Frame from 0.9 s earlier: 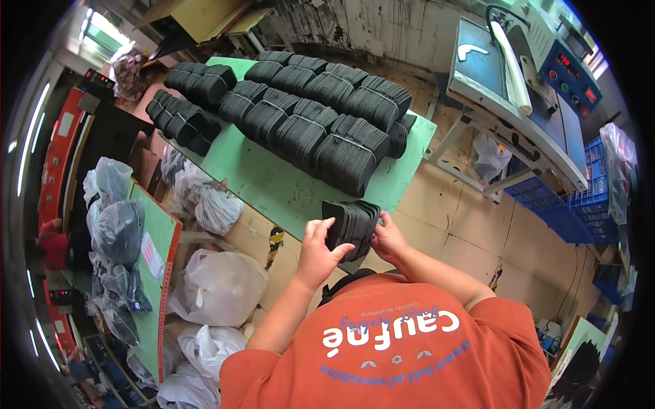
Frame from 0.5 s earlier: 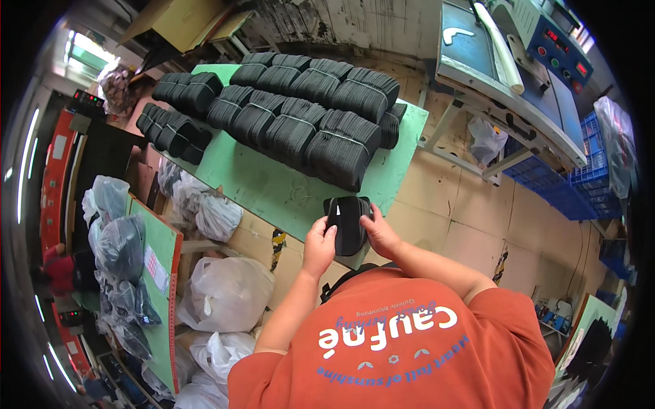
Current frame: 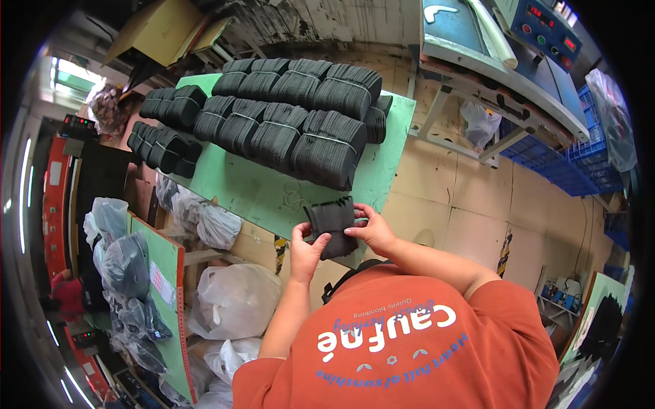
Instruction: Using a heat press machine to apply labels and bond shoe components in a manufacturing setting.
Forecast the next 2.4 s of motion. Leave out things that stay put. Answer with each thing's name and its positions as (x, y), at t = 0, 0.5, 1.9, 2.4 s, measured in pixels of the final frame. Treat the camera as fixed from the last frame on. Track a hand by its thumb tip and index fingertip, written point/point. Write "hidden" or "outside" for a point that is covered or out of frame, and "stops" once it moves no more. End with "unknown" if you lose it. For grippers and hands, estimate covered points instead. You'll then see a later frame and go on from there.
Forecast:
left hand: (329, 236)/(308, 222) (333, 235)/(294, 222) (335, 240)/(317, 224) (334, 240)/(316, 224)
right hand: (344, 231)/(351, 207) (344, 221)/(348, 219) (350, 222)/(352, 208) (360, 216)/(358, 207)

